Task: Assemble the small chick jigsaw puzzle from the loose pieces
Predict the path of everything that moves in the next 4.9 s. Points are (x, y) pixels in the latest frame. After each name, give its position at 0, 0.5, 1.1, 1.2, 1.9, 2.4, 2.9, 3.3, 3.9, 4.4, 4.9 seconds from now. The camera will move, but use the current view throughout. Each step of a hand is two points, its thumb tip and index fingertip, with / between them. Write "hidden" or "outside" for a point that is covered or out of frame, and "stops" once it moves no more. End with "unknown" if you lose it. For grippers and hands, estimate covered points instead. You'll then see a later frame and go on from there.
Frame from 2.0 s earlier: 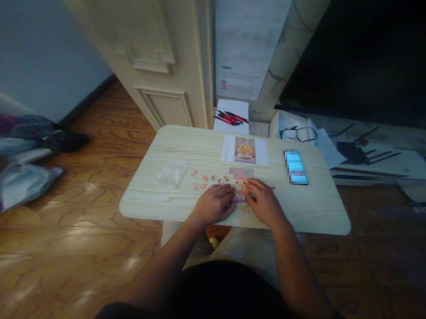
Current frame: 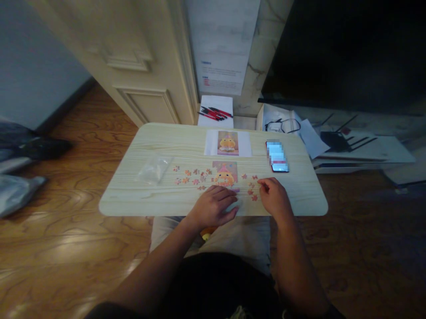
small mauve jigsaw piece: hidden hidden hidden hidden hidden (203, 170) (203, 170) (203, 170) (203, 170) (203, 170) (210, 166)
left hand: (235, 210)/(237, 203) (234, 208)/(237, 202) (211, 186)/(211, 177) (209, 185)/(209, 177) (227, 191)/(228, 188) (215, 196)/(217, 194) (219, 197)/(220, 190) (201, 182)/(201, 180) (199, 183)/(200, 182) (201, 180)/(203, 179) (208, 169)/(210, 169)
right hand: (263, 186)/(257, 182) (251, 185)/(248, 184) (244, 179)/(243, 179) (242, 179)/(242, 179) (231, 186)/(234, 185) (248, 182)/(249, 182) (248, 185)/(247, 182) (250, 183)/(249, 182) stops

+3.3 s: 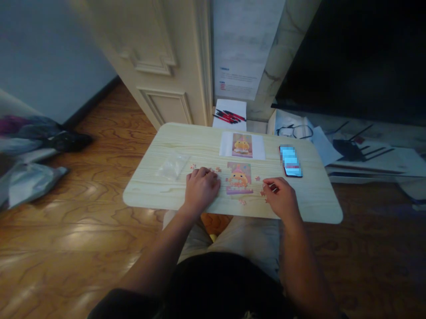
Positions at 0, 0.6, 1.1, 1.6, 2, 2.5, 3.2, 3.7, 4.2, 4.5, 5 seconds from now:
small mauve jigsaw piece: (218, 169) (218, 169) (218, 169) (226, 166) (229, 166) (229, 167) (229, 166) (230, 167) hidden hidden hidden
left hand: (217, 181)/(217, 178) (215, 181)/(215, 180) (217, 178)/(218, 178) (224, 169)/(225, 169) (225, 170)/(229, 167) (224, 175)/(231, 172) (221, 176)/(231, 170) (230, 190)/(232, 187) (235, 203)/(233, 189) (238, 208)/(238, 195) (234, 208)/(235, 205)
right hand: (265, 185)/(263, 183) (266, 186)/(264, 185) (265, 184)/(264, 184) (264, 184)/(264, 185) (264, 184)/(263, 184) (263, 185)/(261, 183) (263, 184)/(260, 183) (263, 185)/(260, 183) (277, 193)/(273, 186) (269, 204)/(264, 196) (247, 204)/(243, 202)

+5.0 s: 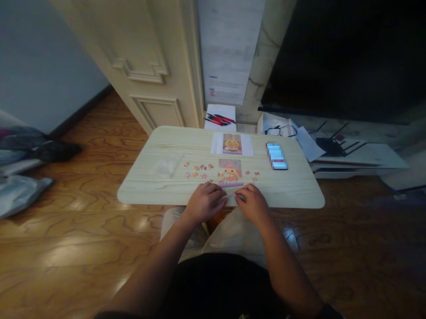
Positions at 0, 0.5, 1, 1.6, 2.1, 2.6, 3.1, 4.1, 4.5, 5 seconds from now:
small pink jigsaw piece: (248, 172) (248, 172) (248, 172) (248, 172) (247, 173) (229, 171) (218, 171) stops
left hand: (225, 199)/(226, 197) (228, 194)/(230, 187) (230, 196)/(232, 185) (231, 195)/(234, 188) (228, 195)/(230, 193) (225, 178)/(224, 173) (218, 172)/(220, 172) stops
right hand: (237, 196)/(234, 195) (237, 186)/(229, 178) (238, 183)/(231, 178) (266, 178)/(261, 174) (249, 173)/(245, 170) (231, 170)/(233, 171) (236, 172)/(235, 171) (240, 172)/(239, 172) (240, 172)/(239, 173) (252, 171)/(250, 172)

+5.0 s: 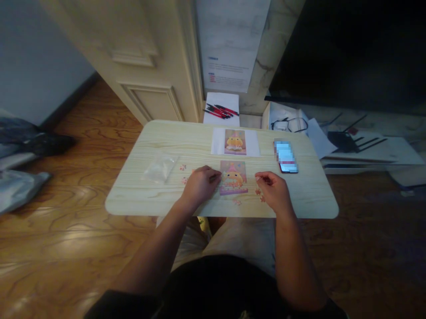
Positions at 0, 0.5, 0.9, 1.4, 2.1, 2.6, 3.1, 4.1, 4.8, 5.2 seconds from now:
small pink-orange jigsaw piece: (258, 191) (258, 191) (258, 191) (258, 191) (252, 187) (233, 181) (233, 175) (240, 175) stops
left hand: (219, 177)/(221, 176) (244, 191)/(245, 187) (225, 189)/(228, 185) (219, 189)/(220, 181) (219, 188)/(219, 181) (228, 188)/(228, 182) (219, 181)/(221, 178) (221, 177)/(221, 175) (221, 178)/(220, 177) (219, 181)/(218, 181)
right hand: (259, 177)/(256, 176) (268, 188)/(263, 184) (270, 188)/(267, 185) (261, 191)/(257, 187) (253, 186)/(253, 186) (235, 185)/(235, 182) (235, 177)/(235, 175) (243, 176)/(239, 174) stops

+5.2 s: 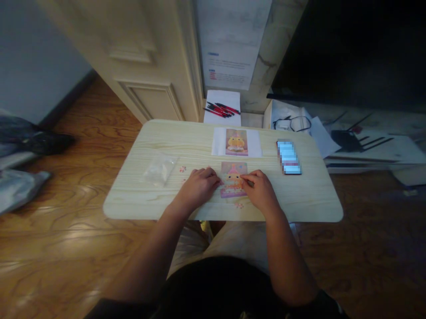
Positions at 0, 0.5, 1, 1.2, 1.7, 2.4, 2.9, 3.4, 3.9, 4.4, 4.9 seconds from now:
small orange patterned jigsaw piece: hidden hidden (264, 186) (264, 186) (263, 187) (262, 186) (237, 181) (233, 184) (223, 175) stops
left hand: (220, 183)/(219, 183) (220, 185)/(218, 186) (238, 194)/(237, 177) (234, 198)/(233, 181) (217, 197)/(214, 181) (220, 195)/(221, 188) (226, 191)/(227, 183) (228, 190)/(227, 188) (221, 177)/(223, 175) (220, 180)/(225, 175) (221, 183)/(226, 180)
right hand: (243, 181)/(240, 176) (250, 181)/(245, 175) (276, 189)/(271, 182) (275, 191)/(270, 185) (267, 190)/(261, 184) (262, 188)/(261, 187) (241, 184)/(240, 182) (235, 184)/(236, 181) (246, 180)/(246, 179) stops

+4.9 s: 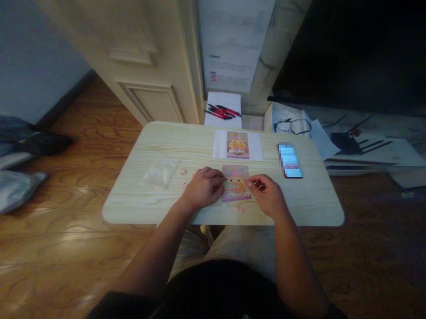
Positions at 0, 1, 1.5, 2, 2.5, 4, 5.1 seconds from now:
left hand: (223, 186)/(227, 184) (222, 189)/(228, 180) (225, 202)/(227, 198) (225, 206)/(230, 199) (220, 204)/(223, 200) (222, 188)/(220, 188) (197, 199)/(195, 183)
right hand: (250, 183)/(248, 182) (251, 187)/(240, 180) (269, 195)/(265, 187) (272, 193)/(267, 190) (263, 197)/(261, 193) (259, 192)/(256, 189) (227, 191)/(223, 187)

